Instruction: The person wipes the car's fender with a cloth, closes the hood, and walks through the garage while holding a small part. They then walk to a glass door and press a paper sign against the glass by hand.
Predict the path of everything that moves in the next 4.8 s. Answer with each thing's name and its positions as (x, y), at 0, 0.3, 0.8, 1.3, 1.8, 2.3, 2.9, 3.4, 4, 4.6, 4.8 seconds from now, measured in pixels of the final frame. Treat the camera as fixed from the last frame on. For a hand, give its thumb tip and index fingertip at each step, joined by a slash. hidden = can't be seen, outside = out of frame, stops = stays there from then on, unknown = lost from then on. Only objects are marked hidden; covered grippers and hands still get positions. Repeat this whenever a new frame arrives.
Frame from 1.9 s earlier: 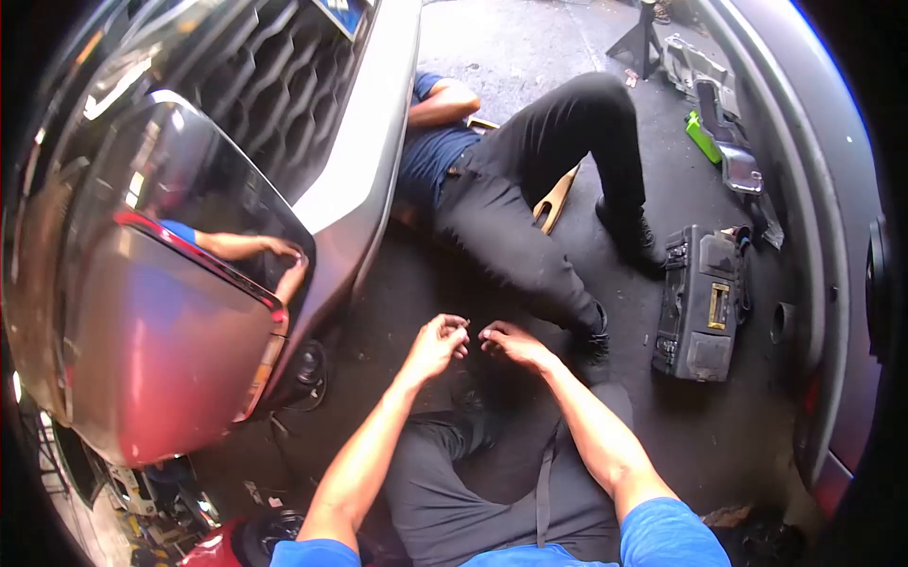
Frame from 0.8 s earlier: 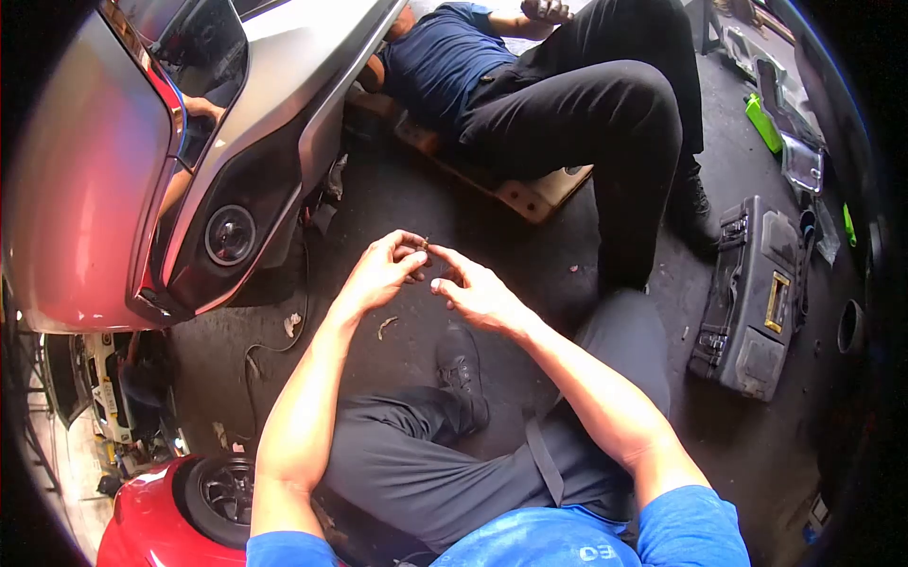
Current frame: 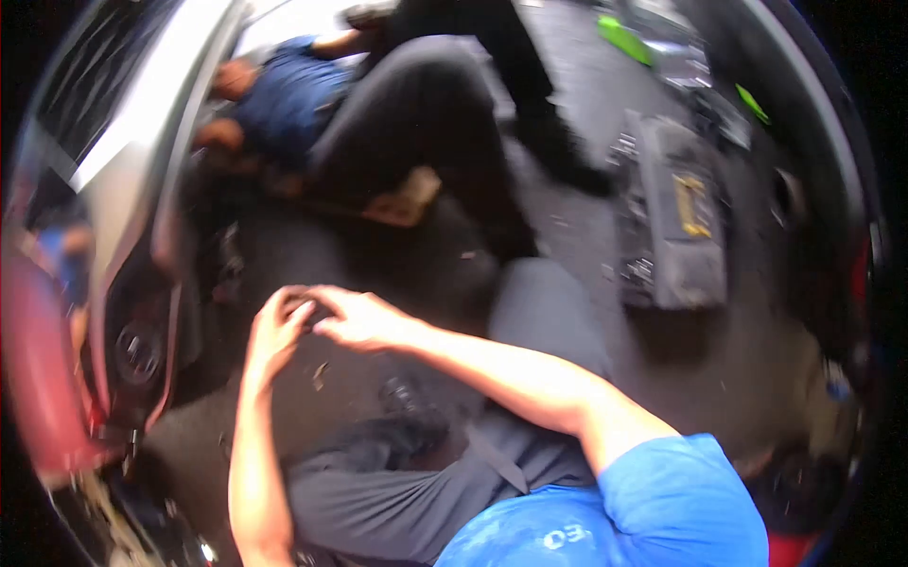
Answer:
small dark metal part: (308, 296) (313, 306) (324, 309) (322, 309) (319, 312) (320, 318) (317, 316) (319, 319) hidden hidden hidden
left hand: (311, 304)/(309, 294) (317, 315)/(309, 305) (321, 325)/(316, 308) (322, 318)/(319, 304) (321, 323)/(316, 316) (322, 325)/(319, 321) (319, 327)/(317, 323) (320, 329)/(314, 322) (310, 322)/(313, 319) (203, 564)/(229, 555) outside
right hand: (322, 328)/(307, 291) (325, 313)/(321, 292) (329, 309)/(330, 306) (330, 312)/(328, 307) (322, 312)/(325, 308) (325, 315)/(327, 309) (323, 315)/(327, 312) (324, 318)/(328, 315) (340, 311)/(342, 317) (453, 459)/(459, 445) (486, 489)/(497, 476)

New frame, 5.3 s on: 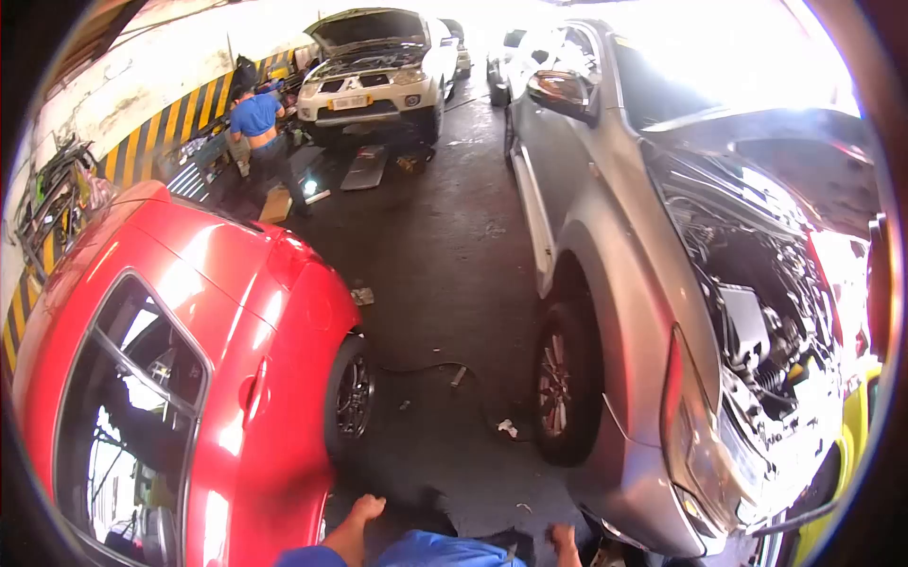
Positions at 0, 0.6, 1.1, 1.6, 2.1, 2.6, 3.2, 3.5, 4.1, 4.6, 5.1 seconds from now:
left hand: (385, 499)/(377, 503) (391, 370)/(389, 384) (389, 277)/(385, 290) (384, 187)/(380, 195) (415, 160)/(412, 165) (433, 123)/(430, 127) (456, 102)/(455, 104) (458, 103)/(457, 106) (472, 80)/(473, 81) (481, 84)/(480, 87) (472, 79)/(471, 82)
right hand: (548, 529)/(549, 526) (524, 358)/(530, 362) (479, 220)/(479, 225) (491, 242)/(488, 244) (475, 125)/(476, 129) (494, 136)/(493, 137) (493, 99)/(494, 101) (488, 85)/(489, 87) (501, 76)/(501, 78) (504, 69)/(505, 71) (486, 62)/(486, 64)

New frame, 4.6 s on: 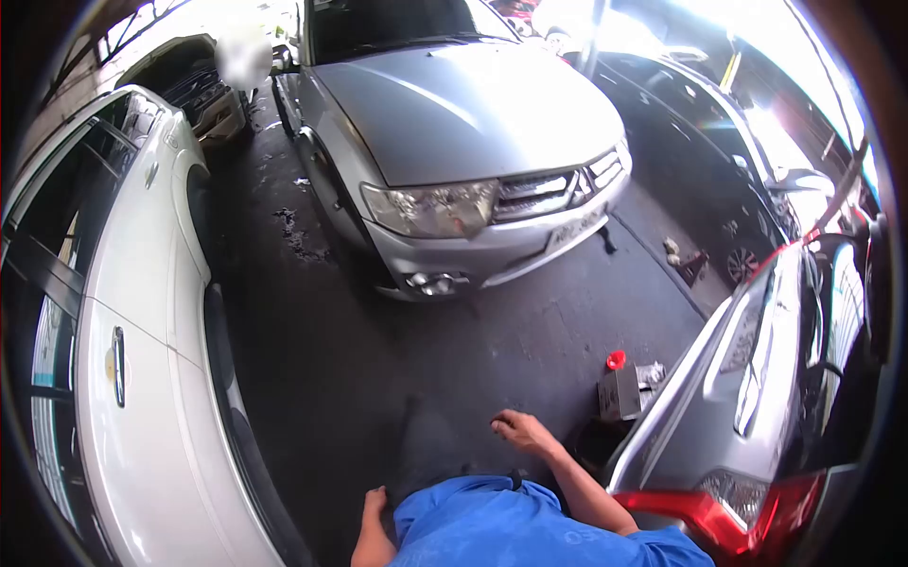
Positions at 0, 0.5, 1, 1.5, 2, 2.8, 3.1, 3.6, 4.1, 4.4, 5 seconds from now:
small dark metal part: hidden hidden hidden hidden (219, 154) (230, 107) (228, 93) (245, 75) (249, 69) (244, 70) (254, 62)
left hand: (383, 482)/(382, 489) (295, 410)/(301, 425) (243, 324)/(243, 333) (220, 218)/(221, 225) (221, 151)/(221, 156) (230, 105)/(232, 108) (230, 91)/(231, 93) (246, 74)/(247, 76) (250, 68)/(251, 69) (245, 68)/(246, 70) (256, 62)/(256, 63)
right hand: (495, 425)/(495, 422) (290, 276)/(295, 278) (264, 201)/(269, 206) (228, 136)/(230, 141) (294, 162)/(292, 164) (245, 91)/(246, 94) (249, 89)/(250, 92) (254, 69)/(255, 71) (251, 62)/(251, 64) (249, 64)/(249, 66) (273, 69)/(273, 70)

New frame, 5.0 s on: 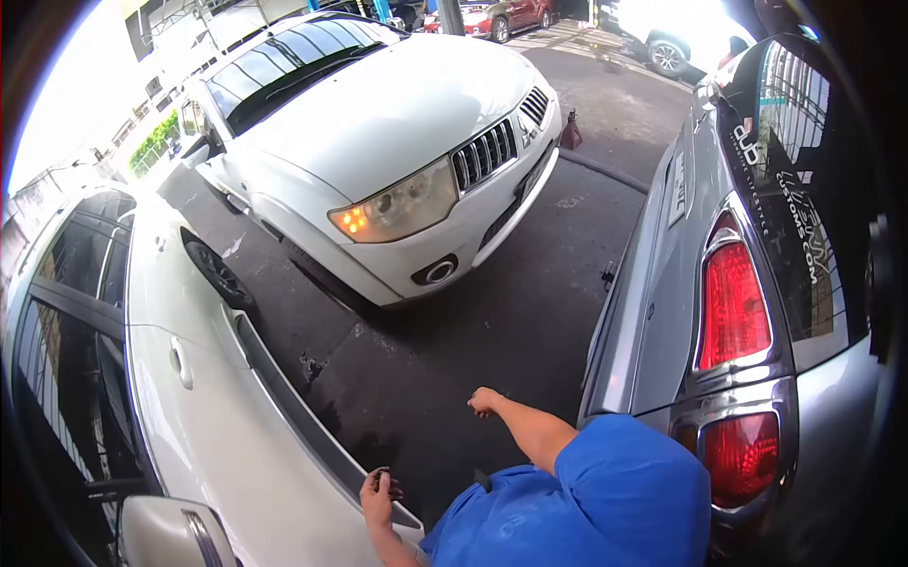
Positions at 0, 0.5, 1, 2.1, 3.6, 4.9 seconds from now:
small dark metal part: (377, 479) (432, 271) (556, 177) hidden hidden hidden
left hand: (386, 474)/(389, 471) (441, 270)/(444, 273) (562, 176)/(563, 182) (587, 100)/(584, 105) (544, 59)/(545, 61) (456, 46)/(457, 47)
right hand: (469, 404)/(473, 411) (539, 338)/(538, 344) (589, 238)/(590, 245) (647, 146)/(650, 150) (572, 48)/(573, 51) (456, 31)/(456, 32)

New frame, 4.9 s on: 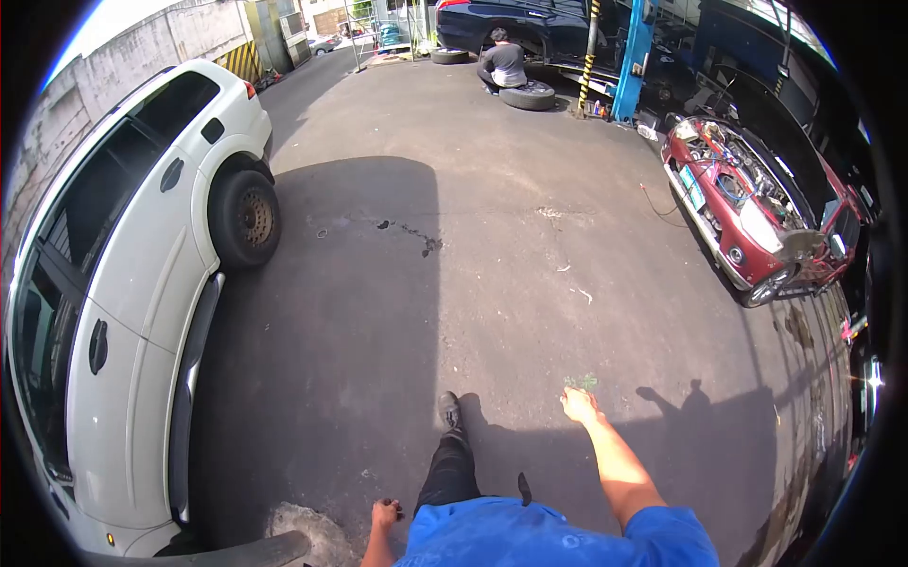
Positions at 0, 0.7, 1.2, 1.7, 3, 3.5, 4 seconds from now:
left hand: (398, 498)/(397, 501) (391, 201)/(392, 209) (467, 155)/(467, 158) (512, 93)/(512, 94) (615, 89)/(613, 89) (641, 101)/(642, 100) (669, 97)/(668, 98)
right hand: (564, 398)/(566, 395) (528, 282)/(527, 287) (519, 94)/(514, 98) (555, 178)/(555, 180) (642, 131)/(640, 131) (681, 105)/(680, 107) (694, 127)/(693, 129)

